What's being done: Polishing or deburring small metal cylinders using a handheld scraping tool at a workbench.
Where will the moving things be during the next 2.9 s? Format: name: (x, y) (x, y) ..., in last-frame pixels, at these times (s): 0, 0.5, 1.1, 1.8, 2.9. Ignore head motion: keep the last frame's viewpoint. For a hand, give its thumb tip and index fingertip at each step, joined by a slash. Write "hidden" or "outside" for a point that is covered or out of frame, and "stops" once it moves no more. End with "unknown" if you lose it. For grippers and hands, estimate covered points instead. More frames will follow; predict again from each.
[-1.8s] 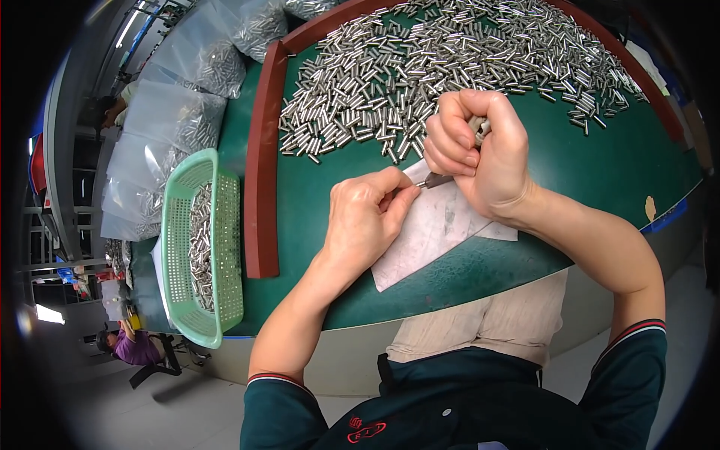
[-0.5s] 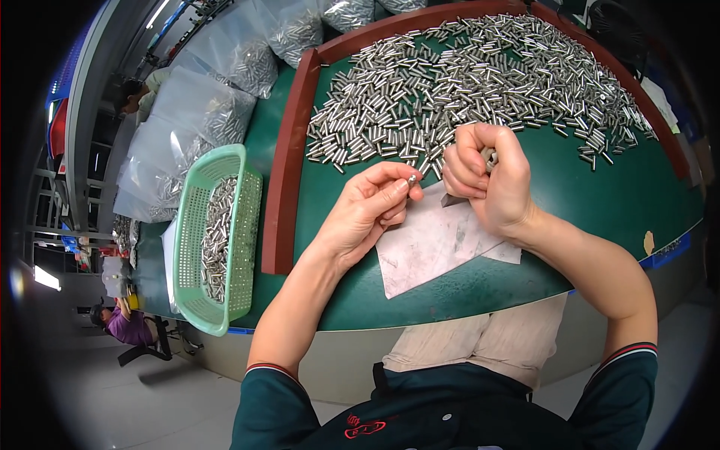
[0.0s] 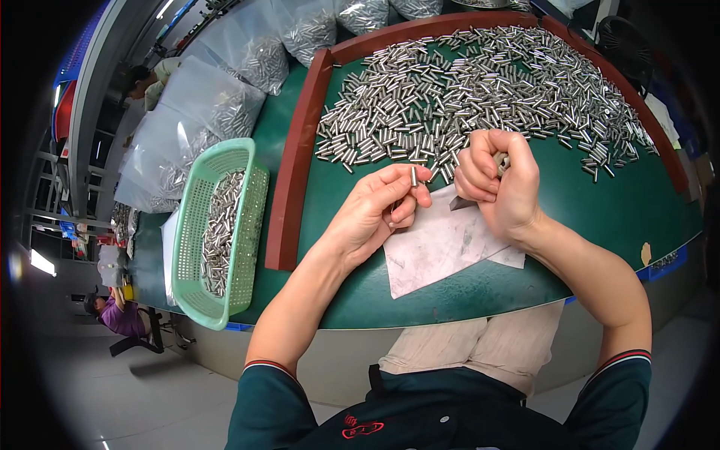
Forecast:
small metal cylinder: hidden hidden (417, 174) (405, 168) (402, 160)
left hand: (409, 177)/(425, 178) (403, 167)/(397, 178) (416, 182)/(406, 175) (402, 174)/(397, 170) (398, 160)/(406, 162)

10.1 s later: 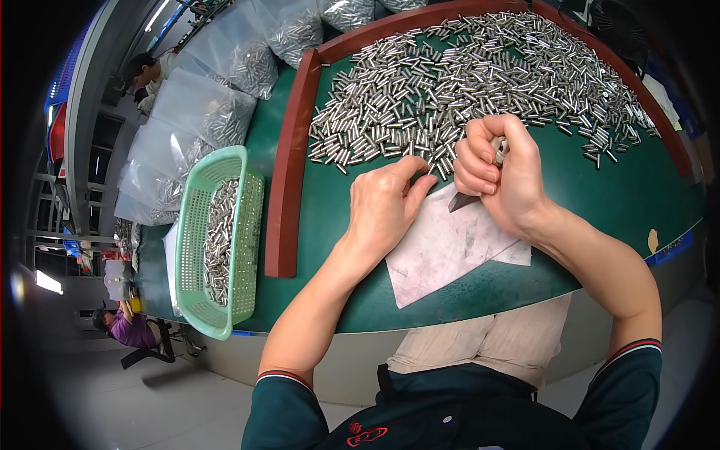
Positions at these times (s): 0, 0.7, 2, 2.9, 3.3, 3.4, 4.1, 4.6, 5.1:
handheld scraping tool: (497, 152) (497, 152) (479, 168) (486, 165) (487, 163) stops
small metal cylinder: (430, 169) (419, 170) (438, 202) (410, 175) (410, 174) (408, 171) hidden hidden hidden
small metal cylinder: hidden hidden hidden hidden hidden hidden (416, 160) (445, 193) (426, 209)
left hand: (425, 179)/(421, 167) (410, 179)/(410, 173) (426, 209)/(425, 207) (402, 177)/(411, 168) (402, 176)/(412, 168) (400, 172)/(413, 166) (404, 168)/(396, 159) (436, 201)/(429, 197) (416, 216)/(414, 210)
right hand: (484, 124)/(490, 157) (484, 121)/(491, 156) (467, 132)/(475, 176) (473, 128)/(481, 171) stops

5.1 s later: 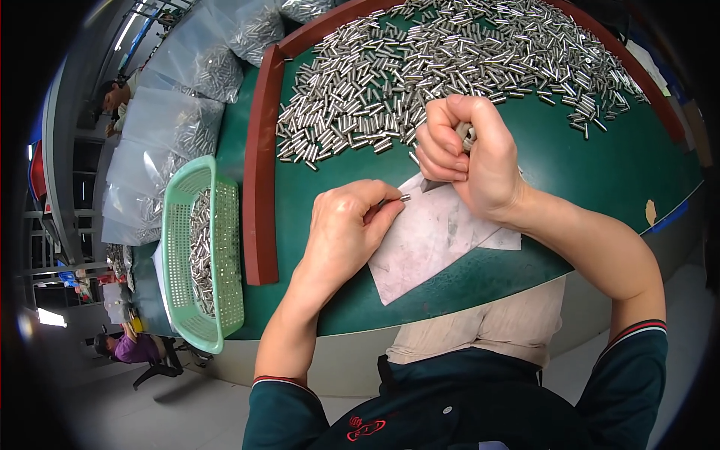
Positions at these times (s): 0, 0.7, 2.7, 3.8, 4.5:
left hand: (394, 206)/(391, 200) (402, 202)/(399, 198) (381, 150)/(376, 143) (367, 166)/(351, 172) (360, 154)/(356, 148)

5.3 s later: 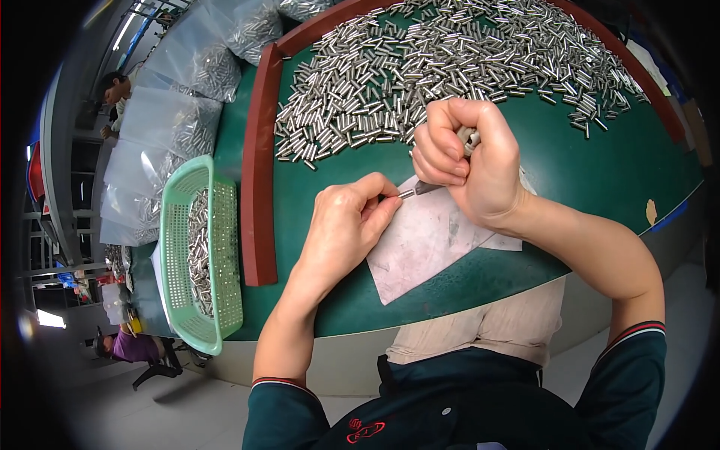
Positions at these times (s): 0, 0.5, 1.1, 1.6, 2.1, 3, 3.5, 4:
handheld scraping tool: (466, 142) (464, 146) (449, 163) (458, 155) (465, 144) (465, 143) stops
small metal cylinder: (406, 195) (406, 195) (407, 196) (347, 165) (359, 157) hidden hidden hidden
right hand: (449, 111)/(459, 152) (447, 116)/(456, 156) (428, 126)/(445, 174) (437, 114)/(454, 163) (441, 108)/(458, 153) unknown

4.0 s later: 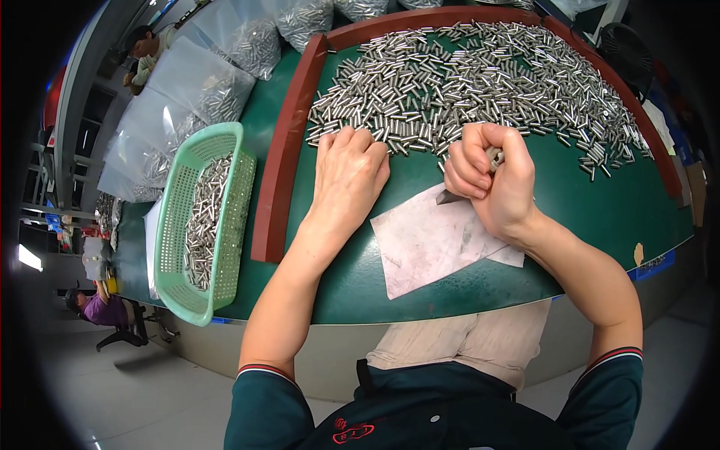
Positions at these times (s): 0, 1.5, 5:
handheld scraping tool: (492, 161) (496, 176) (491, 170)
left hand: (380, 160)/(379, 154) (417, 218)/(415, 214) (391, 156)/(371, 146)
right hand: (481, 130)/(487, 166) (489, 139)/(492, 185) (478, 135)/(487, 177)

